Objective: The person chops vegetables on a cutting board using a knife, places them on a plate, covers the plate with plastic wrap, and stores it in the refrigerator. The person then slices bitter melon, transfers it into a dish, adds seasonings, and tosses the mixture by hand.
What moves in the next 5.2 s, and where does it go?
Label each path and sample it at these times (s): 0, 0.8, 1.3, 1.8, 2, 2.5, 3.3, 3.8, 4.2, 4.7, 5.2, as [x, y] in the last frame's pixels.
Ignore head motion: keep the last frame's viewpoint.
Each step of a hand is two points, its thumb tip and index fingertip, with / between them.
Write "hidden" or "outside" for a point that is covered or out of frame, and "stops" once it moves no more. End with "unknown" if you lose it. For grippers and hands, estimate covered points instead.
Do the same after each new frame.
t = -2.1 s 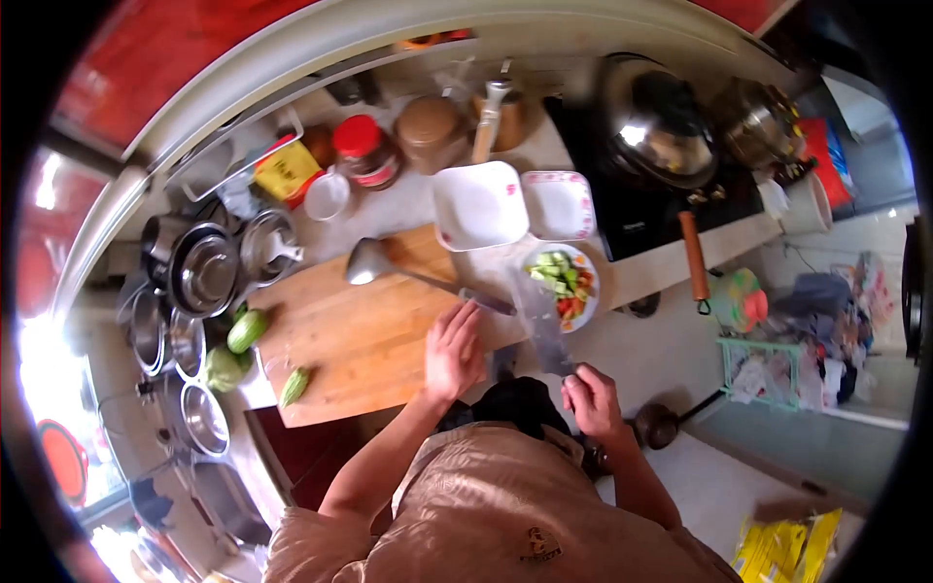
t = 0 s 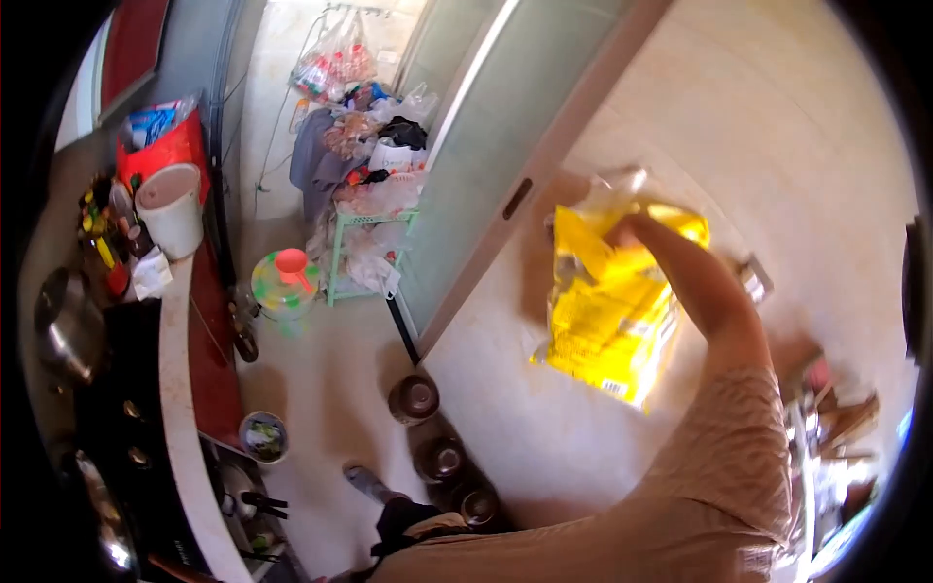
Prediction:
clear plastic wrap cover: hidden hidden hidden hidden hidden [503, 175] [207, 457] [205, 493] [284, 575] outside outside
large yellow plastic bag: [615, 302] [627, 319] [604, 265] [597, 275] [602, 281] [604, 270] stops
left hand: [330, 578]/[325, 572] [332, 524]/[325, 520] [334, 525]/[328, 519] [335, 509]/[329, 503] [330, 510]/[322, 503] [305, 463]/[307, 457] [207, 477]/[206, 469] [197, 529]/[200, 522] outside outside outside
right hand: [591, 255]/[590, 250] [632, 284]/[633, 280] [650, 250]/[652, 246] [638, 217]/[639, 214] [635, 204]/[633, 197] [515, 174]/[517, 170] [204, 457]/[209, 455] [202, 445]/[199, 451] [245, 517]/[253, 517] outside outside

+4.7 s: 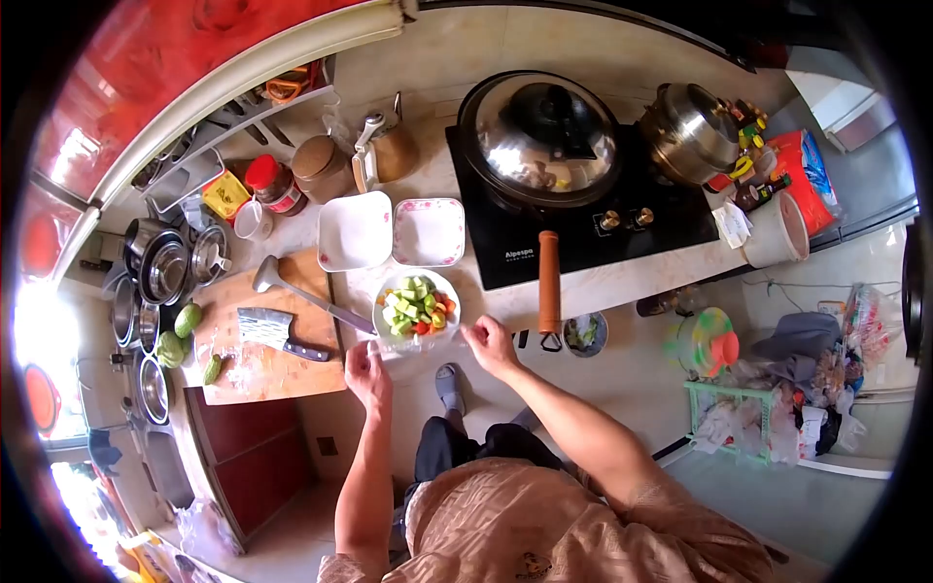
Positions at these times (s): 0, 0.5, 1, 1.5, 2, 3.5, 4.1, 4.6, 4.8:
round plate of chopped vegetables: [417, 308] [421, 322] [490, 382] [660, 387] [712, 397] [807, 301] [821, 280] [821, 276] [836, 270]
clear plastic wrap cover: [417, 340] [417, 331] [488, 395] [666, 410] [726, 395] [807, 301] [821, 280] [820, 276] [835, 270]
gray refrigerator door: hidden hidden hidden hidden hidden [853, 236] [853, 236] [877, 216] [881, 262]
left hand: [372, 344]/[370, 348] [375, 310]/[381, 313] [451, 360]/[465, 359] [646, 368]/[645, 366] [712, 366]/[706, 369] [800, 283]/[793, 286] [825, 295]/[815, 280] [828, 282]/[812, 270] [840, 273]/[830, 264]
right hand: [462, 330]/[475, 335] [465, 301]/[459, 308] [545, 370]/[538, 376] [707, 406]/[705, 411] [757, 378]/[754, 382] [818, 301]/[812, 294] [839, 269]/[833, 265] [864, 246]/[880, 249] [874, 284]/[879, 285]

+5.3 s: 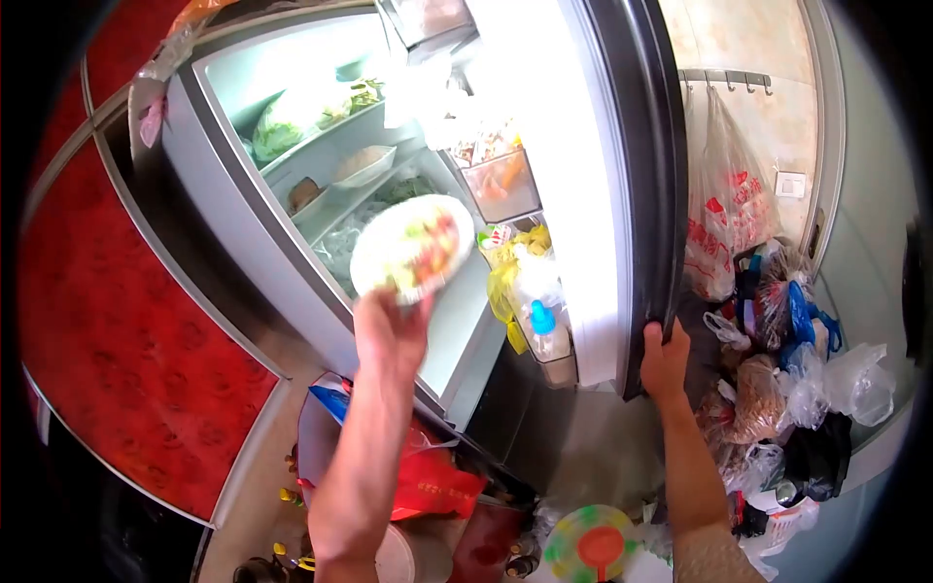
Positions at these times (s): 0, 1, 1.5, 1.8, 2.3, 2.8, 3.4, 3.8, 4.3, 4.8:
gray refrigerator door: [605, 197] [508, 189] [508, 187] [404, 219] hidden hidden hidden hidden hidden hidden
left hand: [388, 288]/[393, 264] [305, 216]/[308, 220] [311, 236]/[316, 228] [439, 574]/[409, 549] outside unknown
right hand: [649, 321]/[647, 307] [579, 362]/[595, 323] [538, 365]/[561, 330] [439, 369]/[469, 326] [440, 387]/[466, 357] outside unknown

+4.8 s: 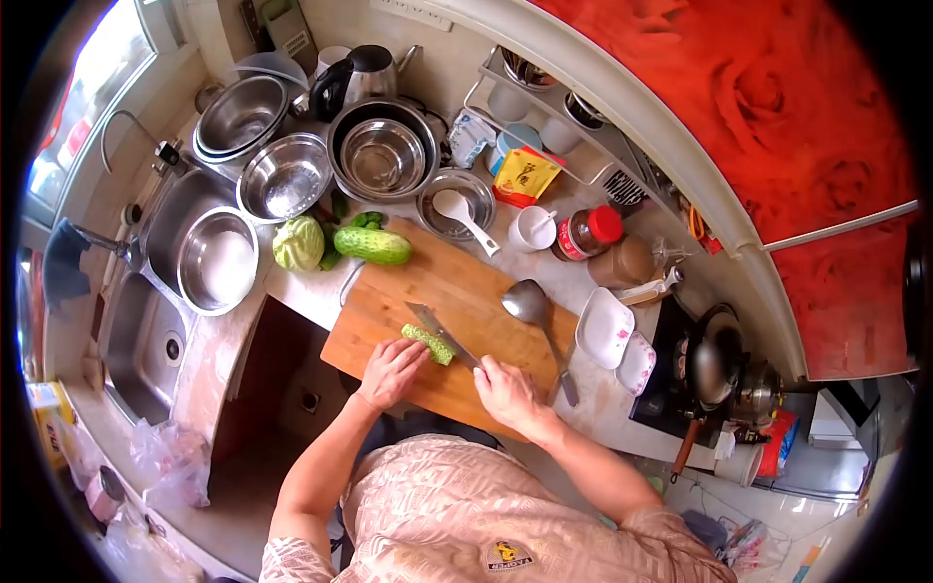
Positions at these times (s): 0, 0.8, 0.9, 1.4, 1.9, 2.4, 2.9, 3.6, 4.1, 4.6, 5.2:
cleaver with dark handle: [448, 340] [445, 352] [443, 351] [435, 341] [450, 349] [448, 354] [480, 327] [487, 326] [491, 334] stops
bitter melon piece: [427, 343] [423, 341] [423, 340] [421, 338] [426, 333] [431, 329] stops
bitter melon half: hidden hidden hidden hidden hidden hidden [401, 337] [406, 377] [430, 370] [417, 364] [403, 358]
left hand: [413, 369]/[426, 351] [417, 360]/[425, 343] [416, 359]/[423, 342] [416, 358]/[422, 340] [462, 316]/[468, 293] [463, 320]/[472, 304] [421, 348]/[397, 331] [383, 339]/[412, 353] [415, 351]/[457, 363] [439, 381]/[445, 371] [410, 351]/[431, 358]
right hand: [478, 370]/[486, 372] [476, 380]/[483, 378] [476, 380]/[479, 376] [469, 374]/[469, 368] [457, 368]/[461, 364] [458, 369]/[461, 365] [497, 367]/[500, 356] [493, 374]/[500, 360] [444, 370]/[425, 366] [431, 372]/[404, 386] [413, 360]/[399, 355]

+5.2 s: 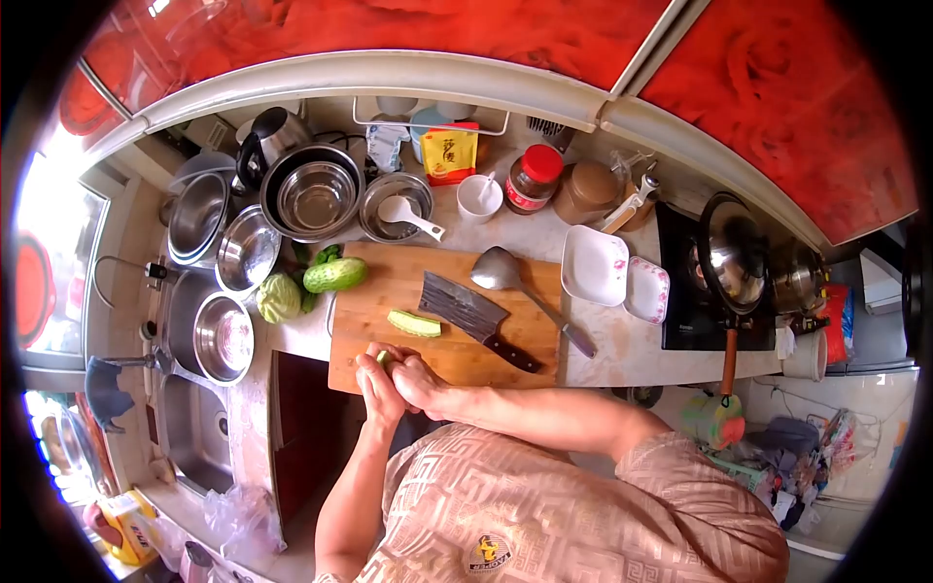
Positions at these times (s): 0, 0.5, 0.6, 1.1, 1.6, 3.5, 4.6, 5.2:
bitter melon piece: [414, 324] [414, 324] [414, 324] [414, 324] [413, 324] [418, 328] [405, 338] [363, 347]
bitter melon half: [386, 364] [372, 372] [372, 370] [374, 365] [354, 356] stops
bitter melon pith and seeds: hidden hidden hidden hidden [462, 365] hidden hidden [475, 380]
left hand: [359, 358]/[397, 358] [319, 358]/[365, 353] [324, 357]/[369, 353] [323, 343]/[361, 347] [390, 330]/[382, 302] [399, 325]/[412, 321] [377, 323]/[414, 325] [326, 312]/[350, 301]
right hand: [384, 364]/[376, 364] [379, 368]/[372, 377] [378, 368]/[375, 380] [404, 380]/[394, 383] [451, 350]/[447, 361] [416, 325]/[402, 333] [399, 369]/[405, 375] [461, 354]/[455, 376]

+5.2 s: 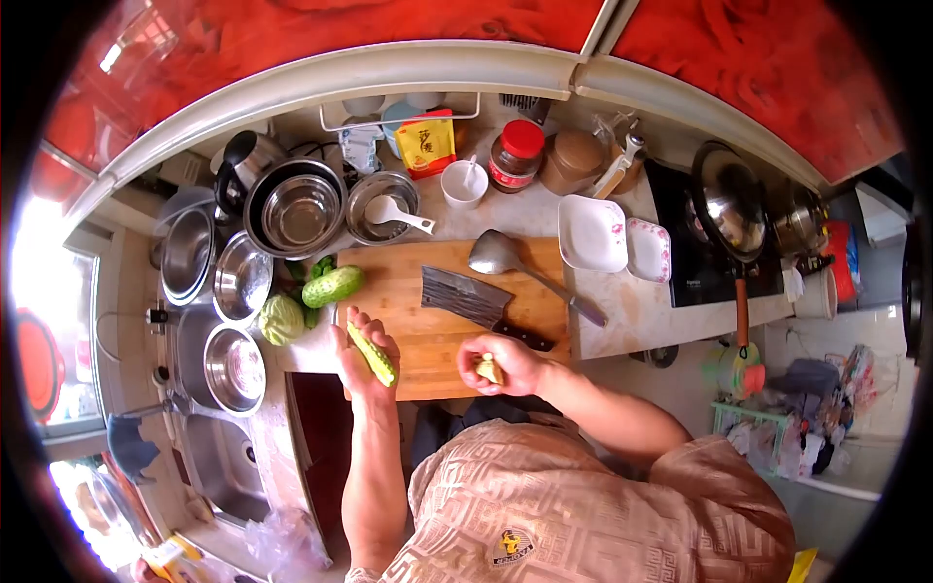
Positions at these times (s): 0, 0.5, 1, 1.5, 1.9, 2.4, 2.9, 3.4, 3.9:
cleaver with dark handle: [475, 302] [475, 302] [475, 302] [475, 302] [475, 302] [470, 296] [469, 330] stops
bitter melon piece: [372, 354] [469, 376] [576, 405] [577, 422] [470, 410] [431, 336] stops
bitter melon pith and seeds: [488, 370] [624, 407] hidden hidden hidden hidden hidden hidden hidden
left hand: [328, 326]/[350, 311] [473, 336]/[482, 336] [572, 366]/[583, 370] [569, 389]/[574, 389] [474, 398]/[470, 385] [428, 369]/[426, 344] [455, 357]/[453, 341] [448, 349]/[449, 338] [442, 350]/[443, 336]
right hand: [470, 346]/[467, 369] [637, 389]/[633, 391] [709, 367]/[707, 368] [667, 372]/[666, 378] [582, 334]/[584, 329] [501, 328]/[499, 297] [509, 345]/[505, 330] stops

